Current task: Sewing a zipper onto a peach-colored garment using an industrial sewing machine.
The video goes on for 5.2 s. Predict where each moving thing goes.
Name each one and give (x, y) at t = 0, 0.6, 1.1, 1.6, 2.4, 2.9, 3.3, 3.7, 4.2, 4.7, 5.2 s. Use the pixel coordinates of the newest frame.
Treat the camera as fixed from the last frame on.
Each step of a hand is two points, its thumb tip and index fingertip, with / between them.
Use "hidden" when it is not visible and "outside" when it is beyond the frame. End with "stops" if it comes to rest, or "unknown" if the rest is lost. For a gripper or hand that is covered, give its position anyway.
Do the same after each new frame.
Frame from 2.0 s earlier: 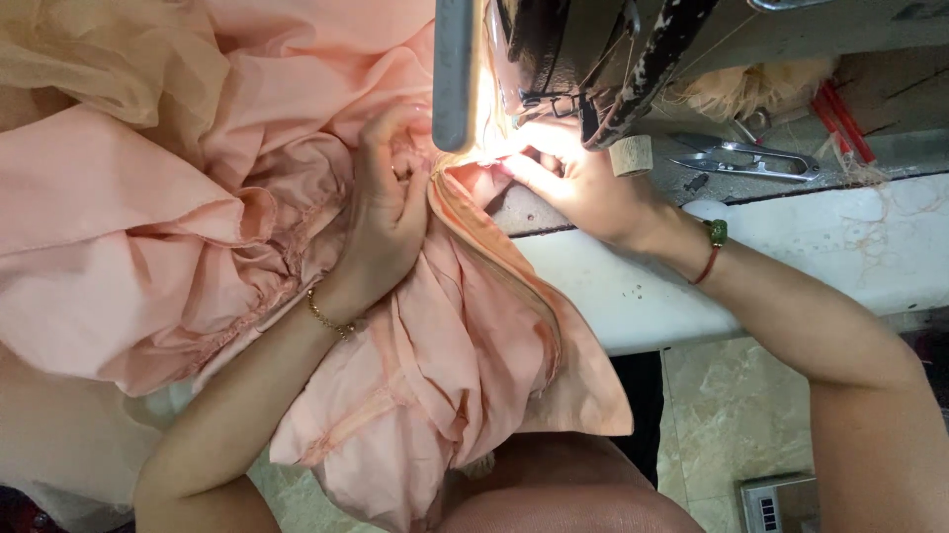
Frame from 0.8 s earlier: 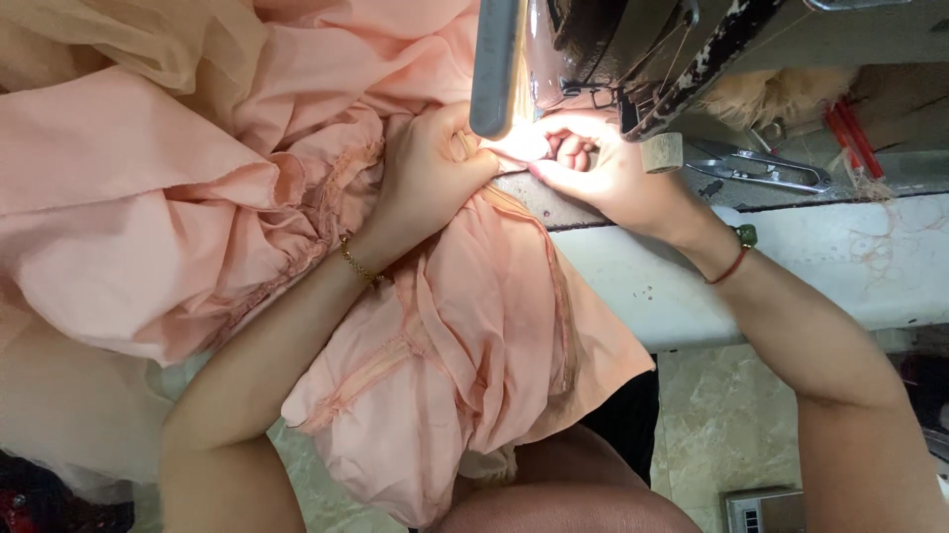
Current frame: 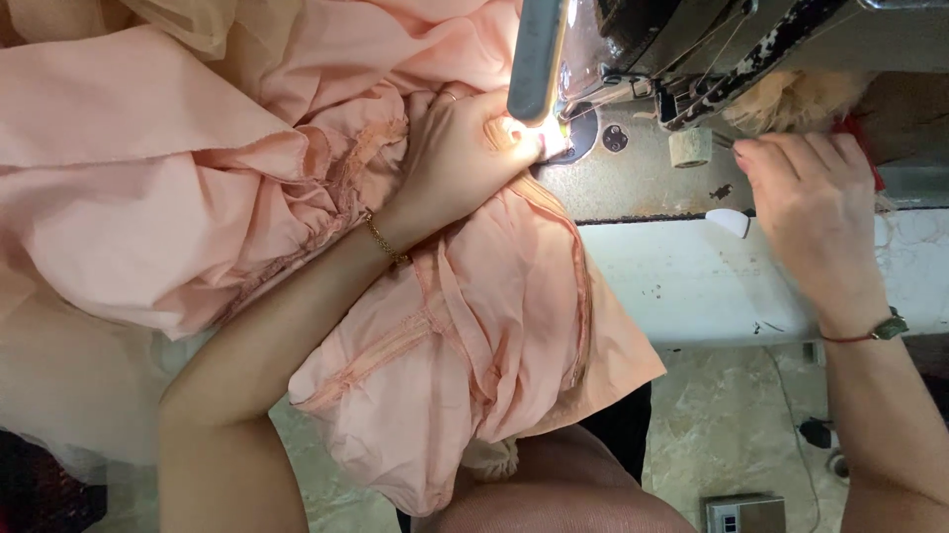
metal thread snips: (744, 147) (568, 145) (565, 149) (579, 147) (576, 151) (571, 156) (579, 147) (578, 145) (579, 146) (574, 138) (587, 145)
right hand: (738, 166)/(744, 153) (570, 162)/(586, 151) (570, 164)/(591, 158) (568, 160)/(582, 151) (557, 171)/(585, 159) (564, 174)/(590, 168) (583, 168)/(596, 160) (579, 161)/(598, 154) (568, 160)/(592, 154) (580, 152)/(608, 152) (566, 165)/(588, 146)

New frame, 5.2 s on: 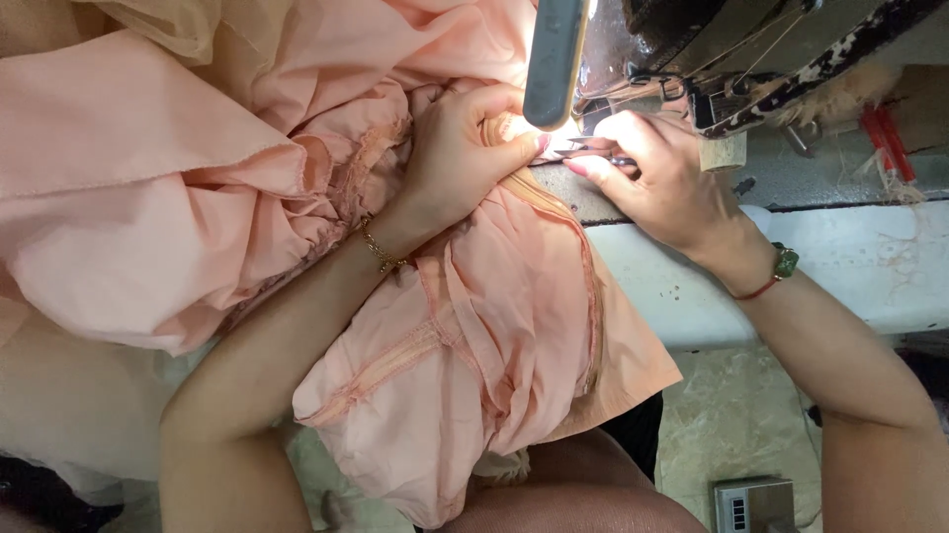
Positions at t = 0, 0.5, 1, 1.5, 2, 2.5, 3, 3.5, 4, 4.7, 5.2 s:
metal thread snips: (605, 150) (604, 177) (640, 169) (592, 176) (634, 173) (604, 187) (582, 200) (604, 190) (572, 204) (602, 198) (673, 167)
left hand: (539, 142)/(532, 114) (542, 145)/(538, 116) (541, 147)/(537, 113) (541, 149)/(538, 118) (540, 147)/(539, 117) (549, 149)/(546, 118) (558, 153)/(563, 128) (559, 149)/(556, 133) (561, 148)/(563, 131) (554, 152)/(556, 135) (549, 152)/(546, 136)
right hand: (577, 165)/(600, 145) (585, 154)/(580, 144) (619, 161)/(620, 146) (585, 158)/(570, 143) (605, 161)/(603, 143) (581, 162)/(582, 158) (586, 184)/(576, 161) (589, 182)/(582, 152) (575, 189)/(574, 161) (596, 197)/(590, 169) (651, 145)/(688, 130)

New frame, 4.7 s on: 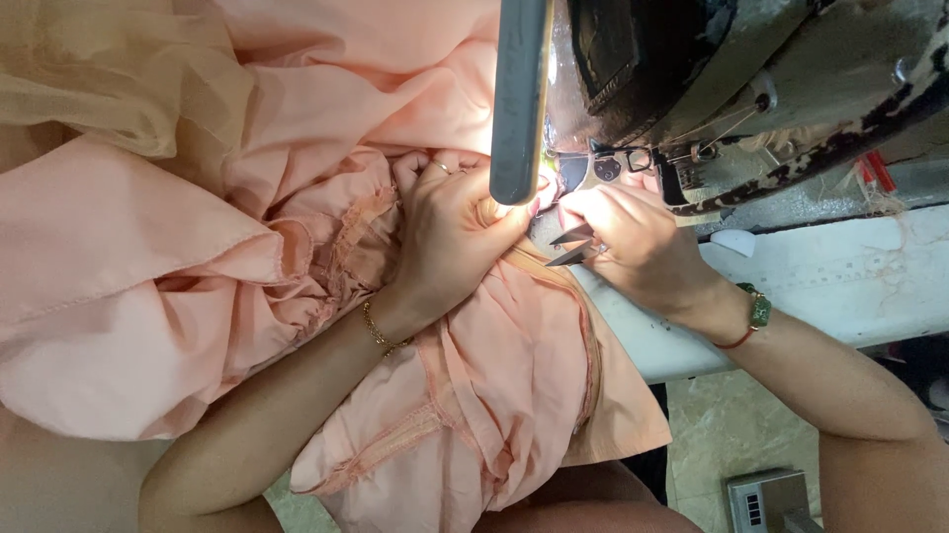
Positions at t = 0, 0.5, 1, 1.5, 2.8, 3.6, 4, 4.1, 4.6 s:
metal thread snips: (586, 246) (655, 215) (746, 175) stops
left hand: (534, 207)/(535, 190) (529, 205)/(526, 189) (546, 222)/(541, 191) (526, 202)/(499, 169) (516, 200)/(498, 167) (518, 201)/(500, 171) (529, 216)/(511, 184) (530, 218)/(511, 182) (587, 310)/(552, 286)
right hand: (581, 239)/(572, 215) (631, 182)/(666, 167) (575, 213)/(582, 194) (577, 206)/(584, 186) (622, 171)/(635, 160) (583, 196)/(600, 190) (563, 234)/(589, 177) (555, 230)/(575, 175) (588, 258)/(568, 233)

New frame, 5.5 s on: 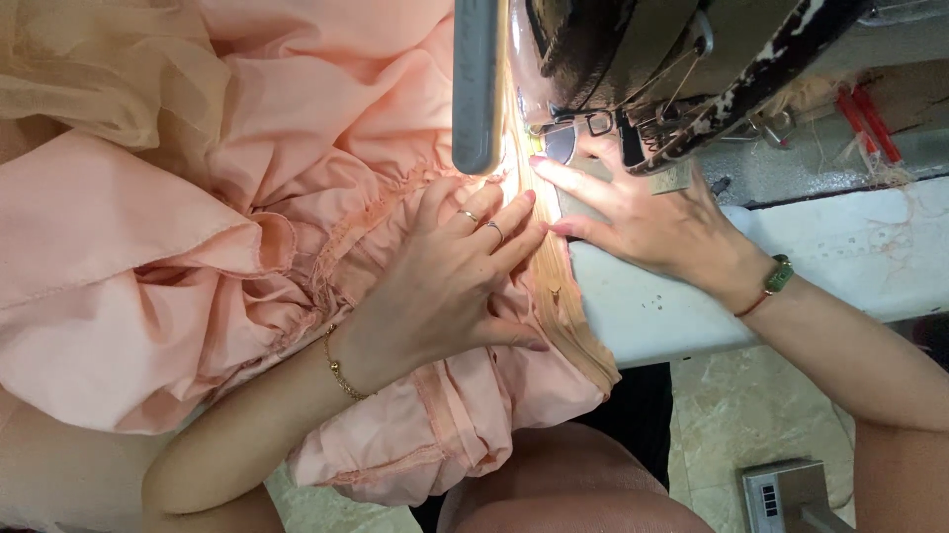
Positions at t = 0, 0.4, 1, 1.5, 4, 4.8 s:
metal thread snips: (733, 132) (733, 132) (733, 132) (733, 132) (733, 132) (660, 139)
left hand: (542, 351)/(541, 216) (547, 352)/(540, 220) (545, 343)/(538, 219) (538, 303)/(539, 197) (510, 327)/(515, 247) (548, 228)/(508, 198)
right hand: (562, 232)/(542, 168) (559, 237)/(543, 175) (560, 232)/(543, 178) (561, 227)/(551, 179) (906, 204)/(925, 185) (679, 147)/(688, 130)

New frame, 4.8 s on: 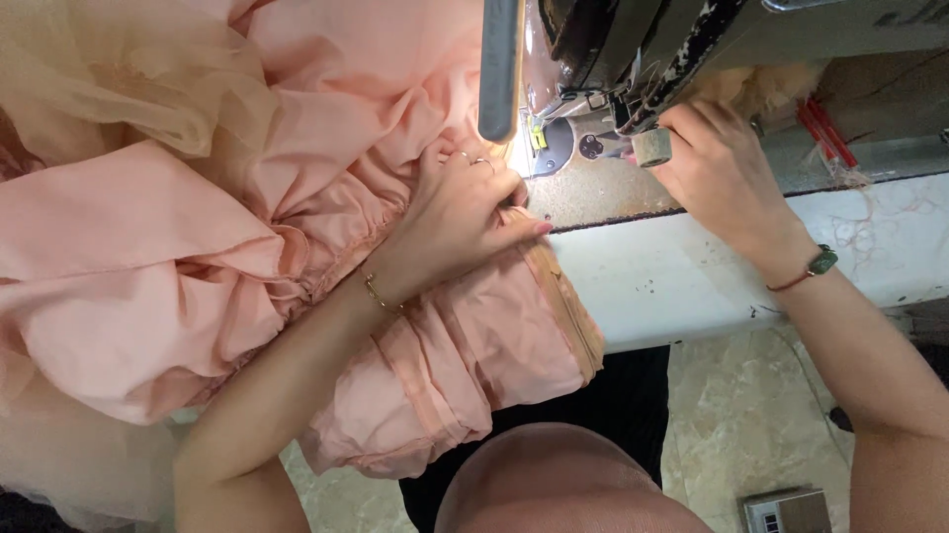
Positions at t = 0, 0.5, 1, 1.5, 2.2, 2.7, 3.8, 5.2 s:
peach garment with zipper: (319, 259) (322, 250) (321, 256) (310, 266) (307, 309) (303, 314) (316, 280) (321, 281)
metal thread snips: (641, 150) (646, 163) (576, 217) (598, 211) (589, 229) (592, 197) (595, 185) (561, 174)
left hand: (543, 227)/(508, 203) (532, 232)/(559, 200) (527, 242)/(557, 182) (521, 251)/(509, 202) (510, 273)/(472, 237) (510, 275)/(469, 251) (533, 191)/(528, 175) (525, 157)/(524, 142)
right hand: (662, 162)/(669, 148) (647, 155)/(653, 152) (568, 209)/(568, 184) (569, 226)/(594, 192) (568, 235)/(544, 184) (576, 186)/(565, 156) (587, 168)/(591, 159) (554, 183)/(563, 160)

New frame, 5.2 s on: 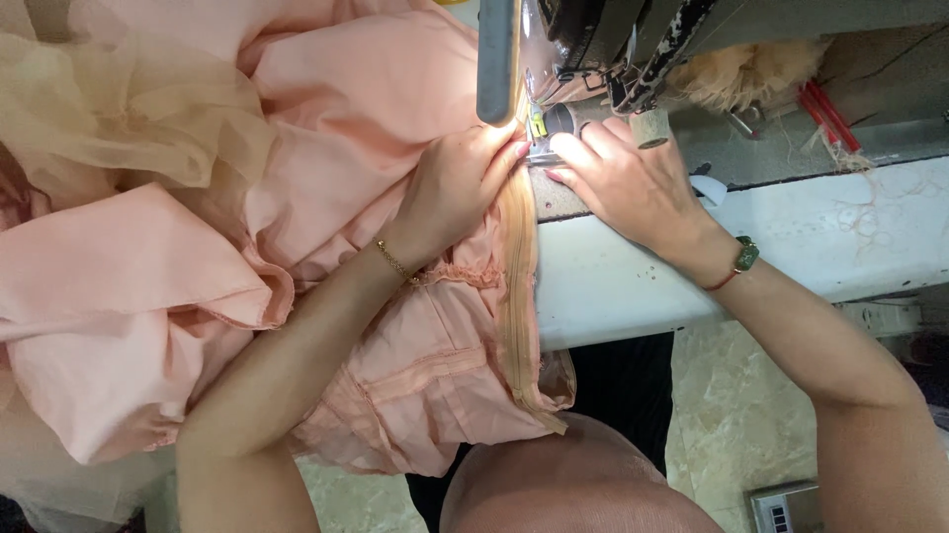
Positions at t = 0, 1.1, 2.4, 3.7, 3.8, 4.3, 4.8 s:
peach garment with zipper: (319, 271) (320, 265) (345, 207) (314, 271) (313, 273) (300, 271) (310, 276)
metal thread snips: (558, 160) (562, 167) (915, 192) (873, 191) stops
left hand: (522, 146)/(520, 132) (525, 144)/(525, 123) (504, 173)/(496, 122) (485, 145)/(458, 146) (504, 150)/(468, 149) (494, 161)/(466, 189) (490, 151)/(504, 159)
right hand: (551, 173)/(559, 150) (541, 182)/(560, 157) (891, 202)/(925, 191) (505, 349)/(526, 315) (517, 340)/(542, 327) (476, 363)/(471, 334) (545, 358)/(541, 340)

